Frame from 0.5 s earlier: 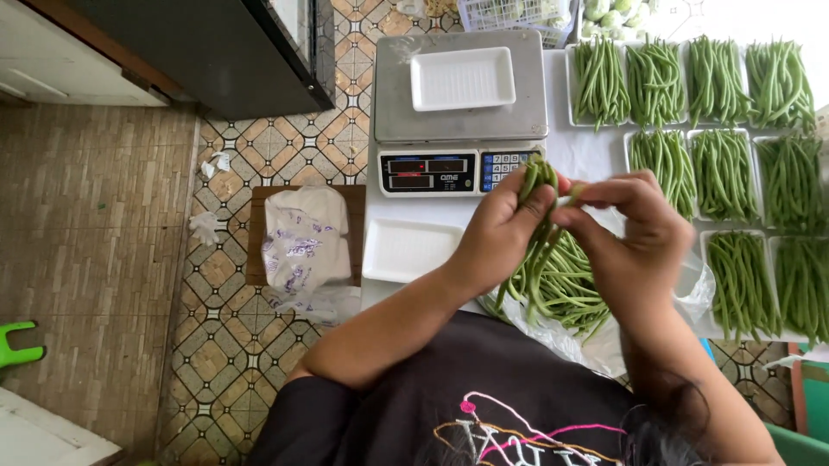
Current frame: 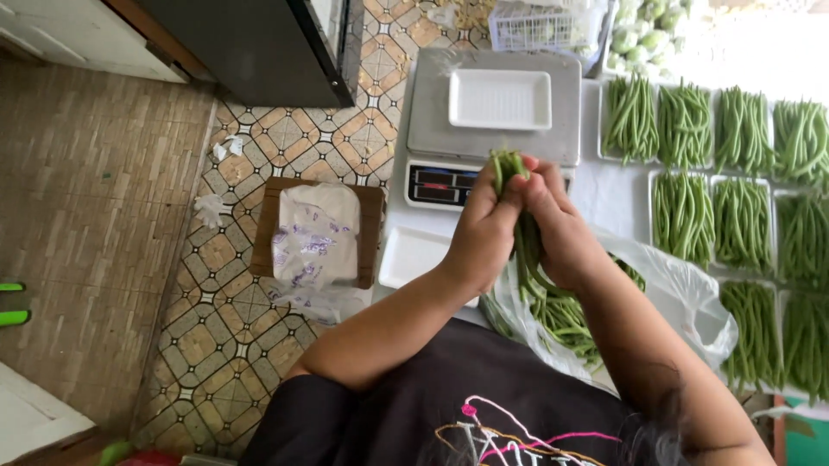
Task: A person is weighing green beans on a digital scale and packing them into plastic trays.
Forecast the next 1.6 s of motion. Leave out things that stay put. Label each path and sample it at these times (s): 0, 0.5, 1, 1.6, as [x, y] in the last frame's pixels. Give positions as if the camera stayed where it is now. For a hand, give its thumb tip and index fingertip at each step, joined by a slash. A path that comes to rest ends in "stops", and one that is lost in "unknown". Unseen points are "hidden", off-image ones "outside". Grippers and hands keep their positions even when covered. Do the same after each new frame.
bunch of green beans: [518, 214] [504, 123] [509, 85] [502, 90]
left hand: [519, 174]/[534, 164] [430, 148]/[427, 124] [313, 235]/[318, 226] [315, 246]/[318, 235]
right hand: [507, 198]/[521, 171] [487, 138]/[490, 123] [486, 94]/[492, 84] [476, 98]/[483, 69]

